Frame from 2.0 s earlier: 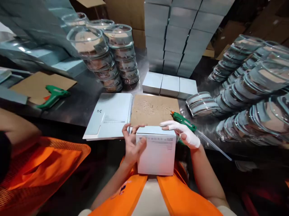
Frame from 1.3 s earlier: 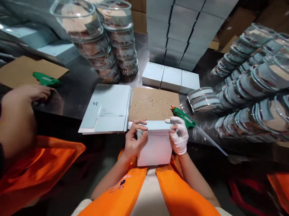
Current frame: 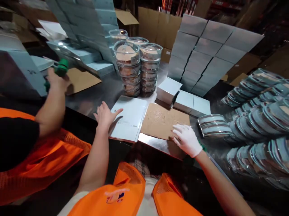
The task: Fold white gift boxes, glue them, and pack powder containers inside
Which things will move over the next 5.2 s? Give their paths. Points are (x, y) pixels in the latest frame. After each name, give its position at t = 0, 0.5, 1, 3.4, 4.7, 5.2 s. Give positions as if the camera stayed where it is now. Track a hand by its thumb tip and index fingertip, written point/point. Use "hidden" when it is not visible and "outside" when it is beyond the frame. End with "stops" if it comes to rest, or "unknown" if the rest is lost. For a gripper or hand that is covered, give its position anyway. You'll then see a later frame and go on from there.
white gift box: (128, 118) (128, 119) (128, 119) (168, 163) (162, 160) (162, 157)
green hot glue gun: (202, 148) (202, 148) (202, 148) (202, 148) (180, 154) (189, 151)
left hand: (121, 110)/(109, 106) (123, 112)/(115, 111) (122, 112)/(115, 110) (159, 177)/(158, 160) (160, 150)/(158, 144) (158, 150)/(156, 145)
right hand: (173, 133)/(171, 129) (169, 97)/(172, 90) (171, 96)/(171, 91) (181, 159)/(186, 151) (167, 162)/(170, 163) (179, 159)/(179, 164)

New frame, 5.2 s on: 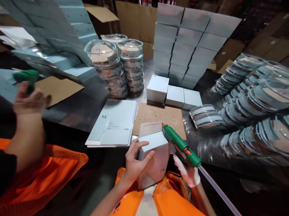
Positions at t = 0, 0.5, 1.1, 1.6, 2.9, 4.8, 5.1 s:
white gift box: (154, 156) (154, 159) (155, 167) (155, 168) (164, 165) (164, 151) (160, 149)
green hot glue gun: (181, 146) (186, 135) stops
clear round powder container: (204, 113) (204, 113) (204, 113) (204, 113) (206, 117) (162, 151) hidden
left hand: (150, 149)/(148, 144) (146, 153)/(142, 147) (145, 154)/(138, 142) (146, 156)/(147, 154) (155, 165)/(152, 142) unknown
right hand: (173, 155)/(173, 159) (187, 134)/(184, 143) (173, 145)/(163, 140) (165, 159)/(159, 151) (200, 132)/(198, 124) (186, 165)/(190, 142) (177, 146)/(177, 137)

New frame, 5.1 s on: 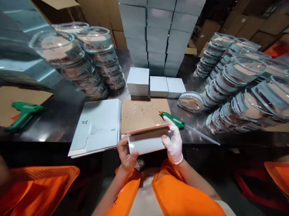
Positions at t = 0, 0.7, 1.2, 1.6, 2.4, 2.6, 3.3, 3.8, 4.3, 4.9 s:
white gift box: (147, 141) (148, 134) (144, 145) (146, 150) (148, 148) (147, 150) (146, 151) (143, 152) (140, 153) (144, 155)
green hot glue gun: (173, 120) (175, 124) (179, 126) (162, 146) (175, 136) (170, 143) (168, 142) (184, 126) (172, 120) (169, 121)
left hand: (135, 152)/(129, 137) (142, 148)/(137, 138) (138, 140)/(135, 135) (144, 141)/(140, 136) (144, 145)/(140, 140) (145, 144)/(141, 139) (144, 144)/(140, 139) (138, 145)/(135, 140) (132, 148)/(130, 141) (134, 144)/(127, 133)
right hand: (162, 135)/(162, 126) (171, 132)/(175, 133) (175, 140)/(175, 148) (156, 156)/(158, 153) (169, 147)/(170, 145) (164, 153)/(165, 150) (164, 154)/(167, 154) (178, 133)/(176, 131) (173, 122)/(177, 130) (162, 148)/(153, 136)

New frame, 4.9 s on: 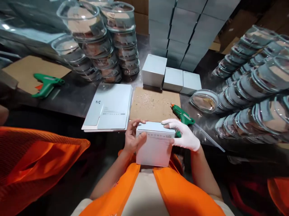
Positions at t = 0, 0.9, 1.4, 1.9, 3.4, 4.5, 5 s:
white gift box: (154, 144) (151, 143) (149, 136) (164, 139) (175, 74) stops
white gift box: (109, 107) (109, 107) (109, 107) (109, 107) (107, 103) (136, 156) (151, 137)
left hand: (144, 132)/(139, 120) (145, 135)/(145, 134) (139, 126)/(139, 125) (141, 122)/(146, 118) (103, 99)/(84, 92) (134, 162)/(138, 142) (137, 145)/(123, 123)
right hand: (172, 141)/(163, 128) (163, 136)/(163, 135) (186, 144)/(185, 139) (173, 152)/(173, 154) (182, 130)/(179, 124) (157, 166)/(152, 167) unknown

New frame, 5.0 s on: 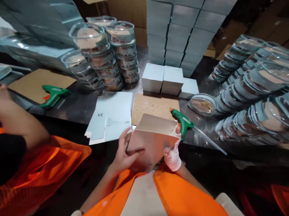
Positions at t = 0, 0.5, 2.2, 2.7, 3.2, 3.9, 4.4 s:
white gift box: (151, 141) (159, 139) (155, 140) (153, 138) (157, 142) (156, 149) (148, 134)
green hot glue gun: (182, 121) (182, 121) (167, 136) (188, 127) (180, 120) stops
left hand: (138, 149)/(124, 128) (146, 154)/(148, 142) (153, 137)/(151, 130) (149, 138)/(145, 131) (150, 141)/(146, 133) (148, 144)/(148, 140) (133, 128)/(129, 125)

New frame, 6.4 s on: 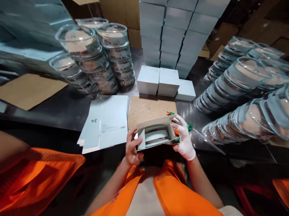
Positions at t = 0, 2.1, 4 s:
white gift box: (157, 133) (143, 145) (145, 157)
green hot glue gun: (181, 123) (168, 139) (166, 125)
left hand: (140, 154)/(142, 138) (144, 143)/(140, 137) (138, 146)/(141, 142)

